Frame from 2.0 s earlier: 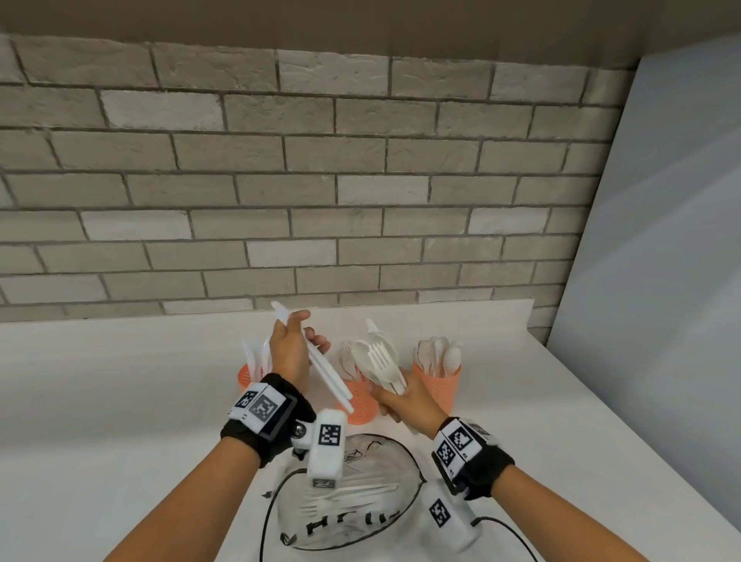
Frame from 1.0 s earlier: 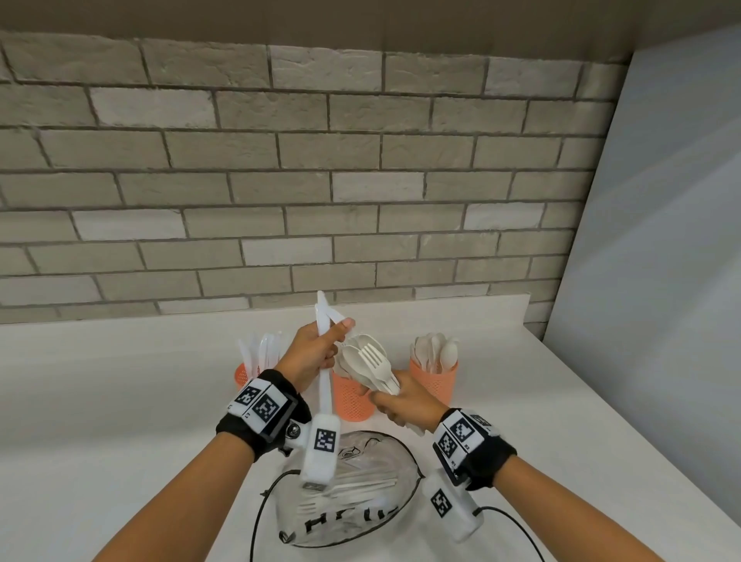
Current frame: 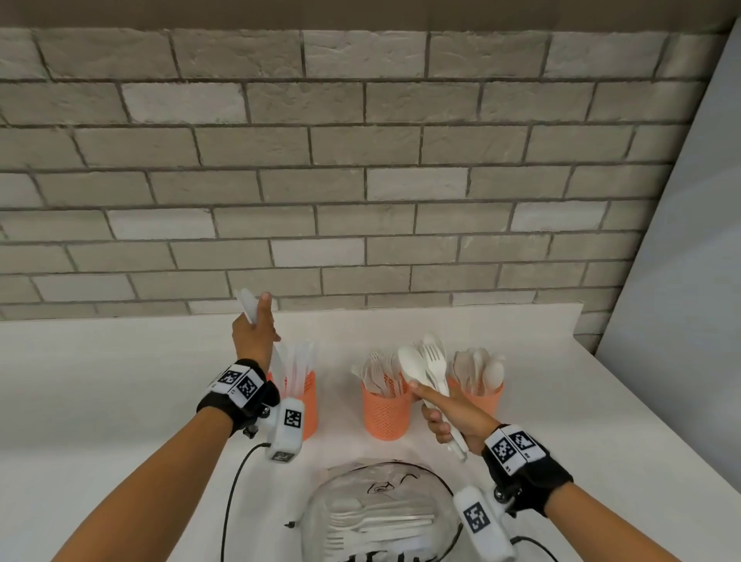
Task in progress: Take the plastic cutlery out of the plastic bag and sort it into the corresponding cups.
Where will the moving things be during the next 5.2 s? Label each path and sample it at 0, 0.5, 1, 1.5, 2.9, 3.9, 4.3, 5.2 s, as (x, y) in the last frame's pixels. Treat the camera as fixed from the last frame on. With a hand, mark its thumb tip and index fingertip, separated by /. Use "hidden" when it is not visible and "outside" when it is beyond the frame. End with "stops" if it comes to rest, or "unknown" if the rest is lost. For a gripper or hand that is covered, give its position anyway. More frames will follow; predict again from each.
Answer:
few white plastic knives: (259, 336) (297, 369) hidden hidden hidden hidden hidden hidden
bunch of white plastic cutlery: (433, 385) (433, 384) (428, 386) (424, 388) (468, 391) (459, 384) (418, 388) (434, 386)
left hand: (267, 293)/(271, 321) (290, 350)/(300, 349) (336, 341)/(347, 339) (430, 377)/(413, 382) (382, 364)/(382, 344) (460, 347)/(439, 330) (417, 355)/(407, 353) (423, 356)/(416, 356)
right hand: (408, 380)/(411, 397) (409, 382)/(411, 396) (407, 387)/(407, 391) (405, 398)/(407, 412) (465, 376)/(440, 395) (439, 381)/(435, 396) (396, 402)/(398, 403) (422, 384)/(405, 392)

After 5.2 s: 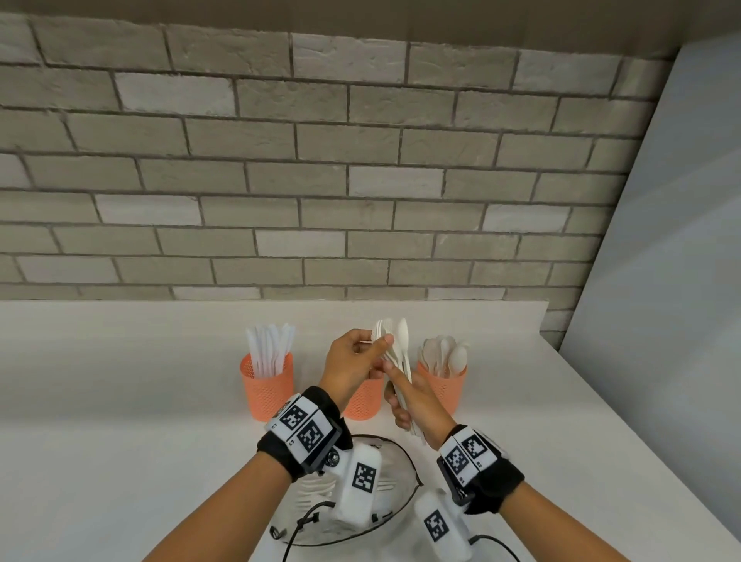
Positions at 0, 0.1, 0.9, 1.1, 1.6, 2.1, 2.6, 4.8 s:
bunch of white plastic cutlery: (398, 362) (400, 361) (418, 369) (416, 368) (421, 368) (437, 364) (476, 360) hidden
few white plastic forks: (380, 345) (379, 345) (335, 340) (363, 349) (385, 353) (386, 363) (357, 297) hidden
left hand: (389, 334)/(383, 336) (387, 335)/(383, 338) (356, 327)/(359, 324) (395, 343)/(393, 350) (400, 345)/(410, 354) (395, 349)/(404, 356) (363, 277)/(371, 284) unknown
right hand: (387, 359)/(373, 368) (393, 357)/(379, 367) (407, 370)/(388, 376) (402, 369)/(383, 375) (407, 361)/(389, 367) (431, 355)/(417, 366) (459, 363)/(460, 380) unknown

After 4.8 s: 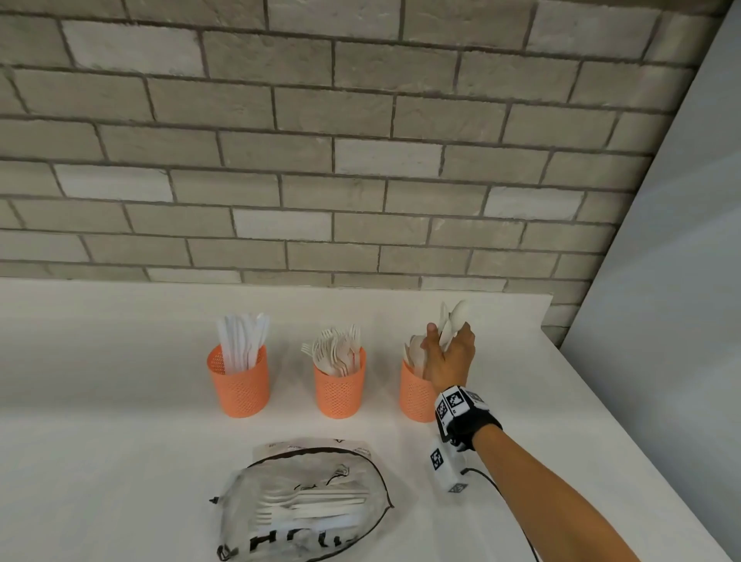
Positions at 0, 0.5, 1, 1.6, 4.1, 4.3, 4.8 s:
clear plastic bag with black trim: (303, 503) (303, 503) (303, 503) (303, 503) (303, 503) (303, 503) (311, 489)
bunch of white plastic cutlery: (311, 503) (311, 503) (311, 503) (311, 503) hidden (299, 496) (312, 471)

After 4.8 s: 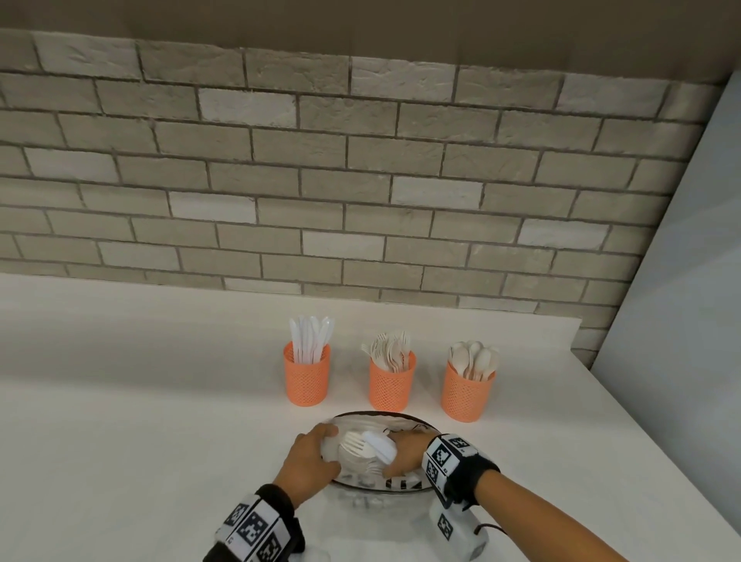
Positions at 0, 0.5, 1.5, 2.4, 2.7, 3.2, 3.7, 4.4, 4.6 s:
bunch of white plastic cutlery: (375, 447) (367, 443) (369, 427) (417, 316) (422, 320) (410, 329) (427, 332) (420, 348) (420, 347)
left hand: (332, 469)/(336, 433) (341, 448)/(332, 420) (341, 453)/(335, 421) (383, 355)/(409, 373) (396, 363)/(416, 361) (399, 353)/(419, 350) (398, 360)/(406, 361) (394, 287)/(393, 290) (396, 286)/(399, 290)
right hand: (380, 472)/(384, 447) (374, 466)/(382, 452) (375, 455)/(368, 442) (395, 317)/(402, 327) (398, 318)/(401, 325) (385, 331)/(386, 348) (405, 337)/(411, 330) (406, 361)/(407, 356) (408, 363)/(408, 357)

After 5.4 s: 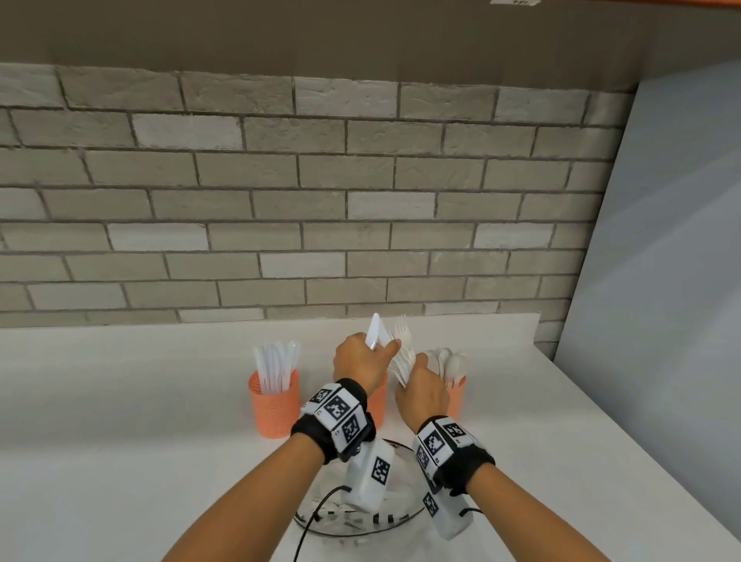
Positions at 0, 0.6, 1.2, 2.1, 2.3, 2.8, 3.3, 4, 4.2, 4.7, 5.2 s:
bunch of white plastic cutlery: (403, 360) (403, 369) (389, 380) (381, 369) (379, 371) (391, 366) (375, 369) (392, 371) (396, 370) (414, 374) (407, 364)
few white plastic knives: (373, 338) (376, 339) (281, 356) (281, 368) hidden hidden hidden hidden hidden hidden hidden
left hand: (397, 337)/(381, 356) (386, 337)/(378, 346) (286, 334)/(291, 335) (267, 357)/(282, 352) (276, 356)/(277, 340) (308, 326)/(299, 315) (368, 356)/(374, 376) (376, 356)/(384, 374) (378, 361)/(386, 367) (352, 354)/(373, 362) (392, 357)/(387, 368)
right hand: (406, 375)/(412, 363) (397, 381)/(409, 369) (367, 381)/(376, 395) (367, 363)/(362, 374) (364, 367)/(360, 375) (372, 366)/(372, 372) (364, 372)/(362, 378) (381, 368)/(375, 383) (383, 368)/(379, 387) (408, 370)/(397, 374) (388, 373)/(391, 372)

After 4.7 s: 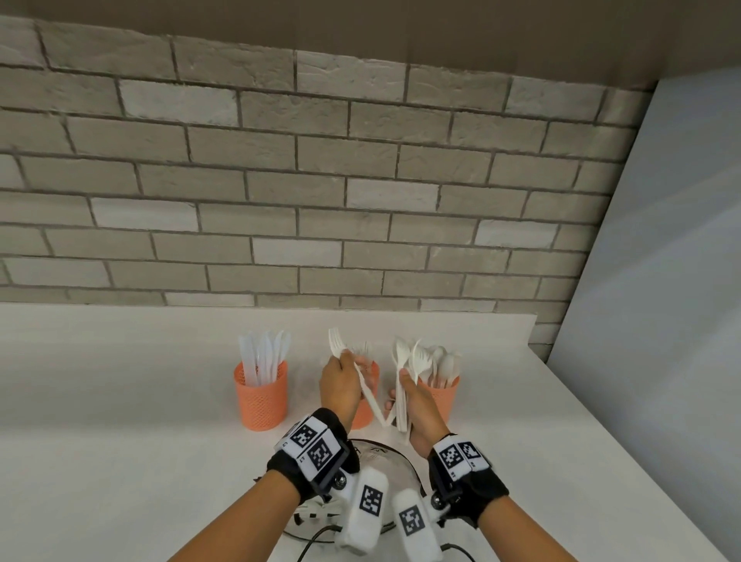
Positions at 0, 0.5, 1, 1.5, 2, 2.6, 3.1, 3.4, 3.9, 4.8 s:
bunch of white plastic cutlery: (408, 373) (401, 363) (407, 363) (405, 362) (410, 369) (384, 363) (396, 372) (408, 364) (402, 364) (411, 359)
few white plastic forks: (351, 366) (359, 362) (351, 365) (371, 363) (331, 336) (349, 363) (358, 355) (357, 363) (375, 368) (360, 370)
left hand: (344, 350)/(365, 359) (385, 355)/(379, 366) (354, 363)/(375, 369) (400, 364)/(398, 374) (341, 335)/(348, 340) (384, 358)/(381, 364) (389, 357)/(385, 361) (386, 346)/(389, 365) (396, 374)/(399, 383) (388, 366)/(387, 376)
right hand: (401, 369)/(390, 373) (381, 372)/(384, 371) (394, 369)/(392, 367) (396, 375)/(403, 360) (405, 386)/(410, 361) (396, 404)/(387, 352) (383, 398)/(389, 385) (414, 365)/(400, 375) (406, 366)/(383, 375) (417, 369)/(409, 373)

